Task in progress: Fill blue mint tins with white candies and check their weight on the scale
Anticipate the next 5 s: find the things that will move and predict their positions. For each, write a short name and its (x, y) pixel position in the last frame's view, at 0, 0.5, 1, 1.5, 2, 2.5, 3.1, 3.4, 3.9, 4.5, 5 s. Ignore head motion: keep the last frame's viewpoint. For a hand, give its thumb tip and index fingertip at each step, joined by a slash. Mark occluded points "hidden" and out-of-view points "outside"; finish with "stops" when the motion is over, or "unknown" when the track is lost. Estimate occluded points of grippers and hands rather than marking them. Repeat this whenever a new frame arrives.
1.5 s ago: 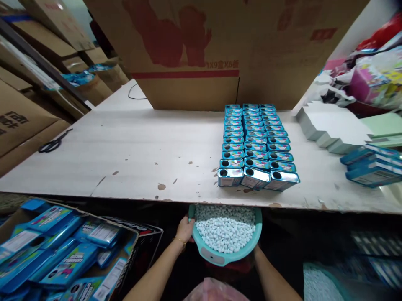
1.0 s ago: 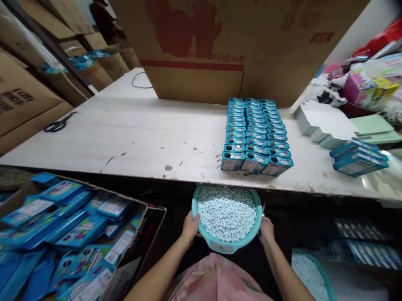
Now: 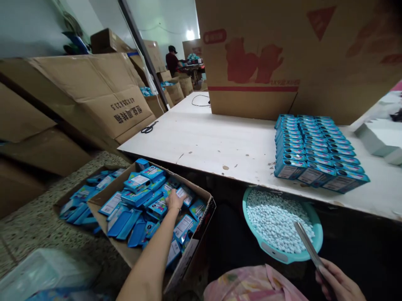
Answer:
narrow metal scoop: (309, 247) (325, 235) (292, 218) (292, 209) (291, 204) (306, 207) (291, 215) (289, 207) (290, 204) (307, 223) (285, 211)
blue mint tin: (182, 196) (239, 224) (273, 216) (264, 204) (271, 205) (267, 203) (267, 207) (259, 201) (269, 204) (264, 206) (261, 204)
left hand: (185, 195)/(177, 191) (233, 212)/(232, 209) (271, 204)/(268, 204) (267, 209)/(264, 200) (278, 211)/(276, 201) (271, 206)/(268, 197) (267, 199)/(262, 195) (263, 204)/(259, 196) (276, 210)/(275, 200) (266, 201)/(262, 196) (263, 201)/(259, 194)
right hand: (319, 266)/(313, 260) (346, 248)/(332, 241) (294, 218)/(288, 218) (308, 214)/(297, 212) (309, 204)/(302, 203) (334, 214)/(325, 215) (296, 217)/(288, 217) (309, 214)/(299, 214) (308, 204)/(301, 204) (326, 228)/(315, 227) (299, 216)/(293, 214)

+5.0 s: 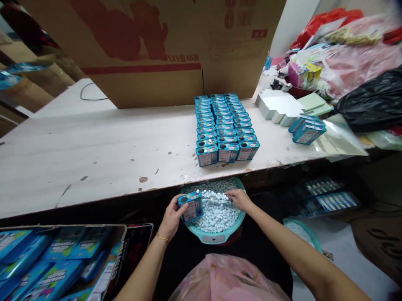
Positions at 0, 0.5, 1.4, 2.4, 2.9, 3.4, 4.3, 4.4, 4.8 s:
narrow metal scoop: (217, 196) (210, 197) (222, 198) (218, 194) (207, 197) (219, 196) (229, 186) (230, 188) (235, 201)
blue mint tin: (190, 205) (196, 202) (198, 205) (191, 202) (197, 203) (196, 206) (179, 170) (178, 159) (179, 148)
left hand: (188, 204)/(186, 196) (201, 207)/(199, 196) (195, 199)/(193, 195) (194, 206)/(192, 196) (201, 207)/(199, 196) (197, 211)/(192, 200) (174, 171)/(171, 162) (176, 158)/(172, 150) (99, 196)/(91, 188)
right hand: (228, 196)/(224, 196) (226, 192)/(224, 195) (226, 200)/(221, 200) (232, 190)/(229, 192) (219, 195)/(218, 194) (237, 194)/(229, 194) (247, 189)/(238, 187) (246, 193)/(238, 190) (247, 206)/(241, 202)

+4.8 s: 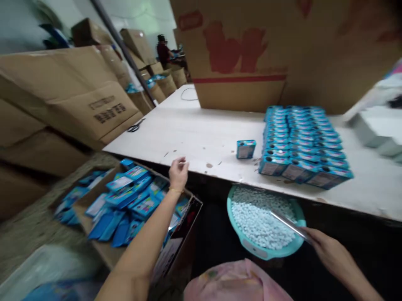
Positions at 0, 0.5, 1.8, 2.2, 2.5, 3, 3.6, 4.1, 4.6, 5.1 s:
narrow metal scoop: (290, 225) (279, 223) (269, 210) (266, 206) (263, 207) (287, 221) (267, 209) (265, 207) (288, 213) (269, 214)
blue mint tin: hidden (169, 224) (242, 207) (249, 205) (248, 206) (245, 205) (241, 207) (248, 207) (245, 205) (251, 207)
left hand: (187, 166)/(184, 159) (171, 226)/(171, 217) (241, 208)/(238, 199) (251, 212)/(252, 202) (250, 212)/(251, 202) (244, 205)/(241, 197) (241, 208)/(238, 199) (250, 213)/(251, 202) (245, 208)/(242, 198) (248, 203)/(245, 198)
right hand: (306, 237)/(297, 230) (294, 233)/(287, 227) (284, 217)/(277, 212) (288, 211)/(281, 212) (275, 205)/(272, 205) (307, 227)/(298, 226) (282, 216)/(274, 213) (288, 210)/(280, 211) (314, 221)/(303, 220) (276, 216)/(267, 212)

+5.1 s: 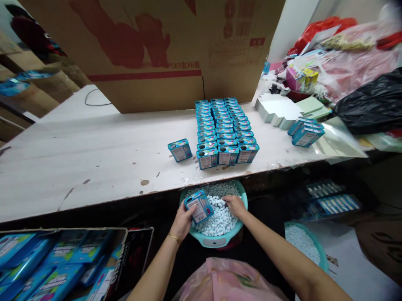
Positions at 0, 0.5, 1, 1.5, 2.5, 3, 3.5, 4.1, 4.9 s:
narrow metal scoop: (221, 201) (213, 199) (208, 202) (227, 201) (212, 201) (209, 204) (213, 200) (224, 193) (234, 202)
left hand: (196, 204)/(194, 200) (199, 211)/(196, 201) (201, 212)/(200, 201) (196, 204)/(194, 201) (201, 211)/(200, 201) (201, 213)/(201, 201) (201, 211)/(200, 200) (198, 214)/(192, 203) (194, 216)/(192, 204)
right hand: (226, 200)/(220, 200) (230, 194)/(223, 198) (221, 196)/(219, 196) (235, 202)/(229, 202) (228, 197)/(224, 202) (226, 198)/(223, 201) (226, 196)/(223, 197) (241, 191)/(234, 192) (246, 201)/(240, 203)

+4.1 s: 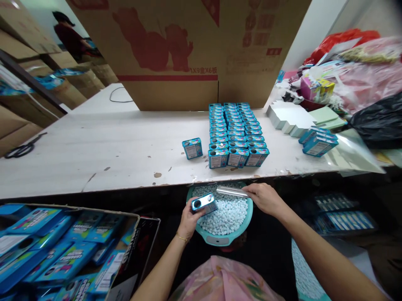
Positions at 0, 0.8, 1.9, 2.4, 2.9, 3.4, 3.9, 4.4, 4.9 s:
narrow metal scoop: (232, 192) (240, 204) (225, 204) (234, 197) (234, 208) (235, 206) (236, 204) (246, 208) (233, 203)
blue mint tin: (204, 205) (204, 205) (208, 204) (193, 186) (194, 155) stops
blue mint tin: hidden hidden hidden hidden hidden outside (81, 291) (167, 278) (178, 236)
left hand: (205, 210)/(200, 199) (202, 211)/(200, 200) (205, 210)/(206, 198) (192, 193)/(189, 182) (166, 175)/(159, 166) outside/(67, 292) (73, 297)/(58, 276) outside/(175, 252) (175, 241)/(171, 227)
right hand: (249, 192)/(242, 193) (252, 203)/(246, 205) (236, 201)/(230, 204) (249, 201)/(242, 199) (248, 212)/(240, 209) unknown

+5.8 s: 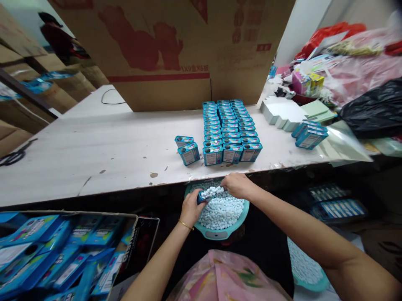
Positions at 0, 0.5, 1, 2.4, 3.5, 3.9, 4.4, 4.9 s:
narrow metal scoop: (213, 191) (215, 191) (229, 200) (213, 194) (224, 199) (220, 191) (211, 195) (231, 200)
blue mint tin: (203, 197) (203, 197) (200, 205) (203, 199) (205, 202) (196, 199) (203, 200) (199, 204)
left hand: (206, 202)/(204, 192) (207, 202)/(205, 191) (198, 197)/(194, 196) (208, 203)/(206, 193) (202, 197)/(198, 193) (199, 204)/(194, 195) (207, 204)/(205, 194) (197, 198)/(193, 196)
right hand: (229, 187)/(224, 190) (227, 186)/(225, 187) (237, 200)/(231, 200) (225, 189)/(224, 191) (227, 198)/(223, 197) (232, 190)/(227, 191) (224, 192)/(222, 192) (240, 198)/(235, 199)

